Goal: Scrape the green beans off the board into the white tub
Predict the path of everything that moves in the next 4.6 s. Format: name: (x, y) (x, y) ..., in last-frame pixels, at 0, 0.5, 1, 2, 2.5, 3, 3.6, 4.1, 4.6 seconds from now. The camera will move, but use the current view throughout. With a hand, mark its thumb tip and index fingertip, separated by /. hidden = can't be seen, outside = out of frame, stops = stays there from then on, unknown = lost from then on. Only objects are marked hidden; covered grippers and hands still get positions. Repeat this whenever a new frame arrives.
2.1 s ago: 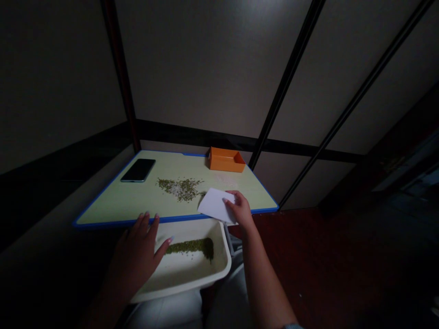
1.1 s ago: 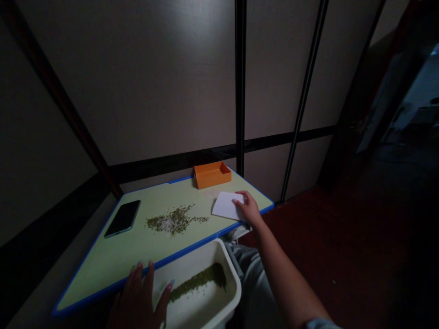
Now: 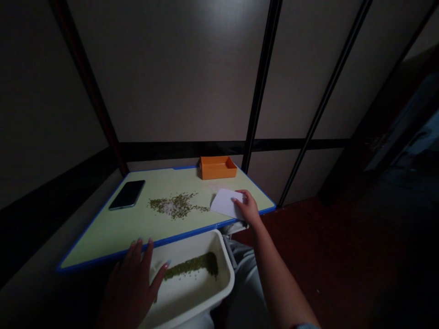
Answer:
white plastic scraper: (227, 203) (228, 204) (228, 204) (212, 226) (215, 223) (218, 218) (219, 199) (241, 187) (234, 191)
right hand: (233, 199)/(236, 193) (234, 199)/(236, 194) (234, 199)/(237, 194) (224, 238)/(212, 228) (229, 235)/(215, 225) (233, 231)/(218, 220) (231, 207)/(221, 202) (248, 187)/(251, 188) (242, 184)/(244, 187)

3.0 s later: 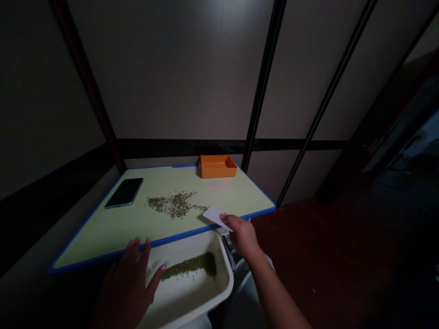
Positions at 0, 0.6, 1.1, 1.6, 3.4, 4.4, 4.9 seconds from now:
white plastic scraper: (217, 218) (219, 198) (241, 186) (234, 191) hidden (211, 190) (220, 179)
right hand: (233, 232)/(218, 219) (230, 206)/(221, 202) (248, 187)/(251, 188) (242, 184)/(244, 187) unknown

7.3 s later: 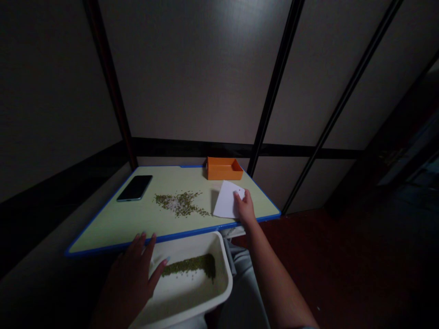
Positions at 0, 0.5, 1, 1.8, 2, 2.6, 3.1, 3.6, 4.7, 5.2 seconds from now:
white plastic scraper: (228, 200) (227, 202) (222, 205) (219, 207) (218, 207) (217, 208) (217, 209) (217, 209) (230, 204) (228, 203)
right hand: (235, 192)/(237, 192) (231, 194)/(234, 193) (229, 197)/(233, 195) (226, 200)/(231, 200) (226, 201)/(230, 200) (225, 201)/(229, 201) (224, 201)/(228, 202) (224, 201)/(228, 202) (239, 197)/(242, 198) (236, 196)/(240, 196)

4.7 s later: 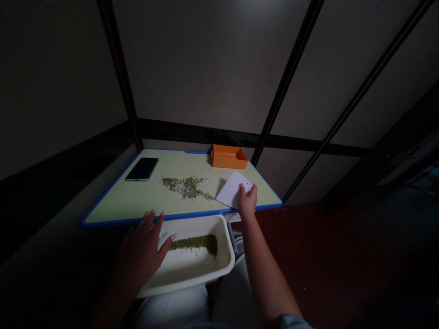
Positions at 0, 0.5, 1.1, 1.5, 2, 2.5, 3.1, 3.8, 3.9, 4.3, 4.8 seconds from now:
white plastic scraper: (233, 190) (231, 190) (232, 190) (233, 190) (231, 191) (232, 190) (231, 189) (237, 186) (236, 187) (241, 179) (224, 204)
right hand: (243, 185)/(246, 185) (240, 183)/(244, 184) (240, 183)/(244, 184) (241, 184)/(244, 184) (239, 185)/(243, 185) (241, 184)/(244, 184) (239, 184)/(243, 183) (247, 183)/(249, 184) (245, 183)/(247, 184) (244, 174)/(244, 175) (231, 210)/(230, 209)

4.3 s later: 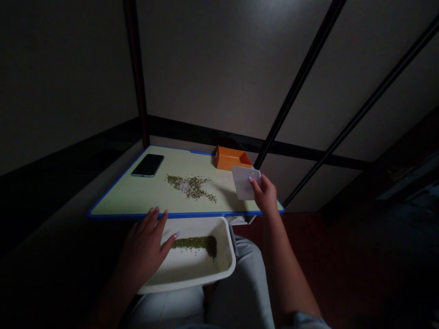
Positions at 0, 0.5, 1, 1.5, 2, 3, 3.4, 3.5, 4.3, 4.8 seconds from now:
white plastic scraper: (246, 183) (227, 206) (222, 201) (221, 201) (225, 187) (237, 190) (243, 180) (237, 184) (241, 184) (235, 192)
right hand: (249, 178)/(249, 179) (234, 213)/(232, 212) (229, 208)/(225, 208) (226, 207)/(223, 207) (230, 191)/(227, 191) (242, 180)/(246, 180) (245, 179)/(244, 181) (244, 180)/(244, 180) (252, 181)/(250, 183) (241, 190)/(244, 180)

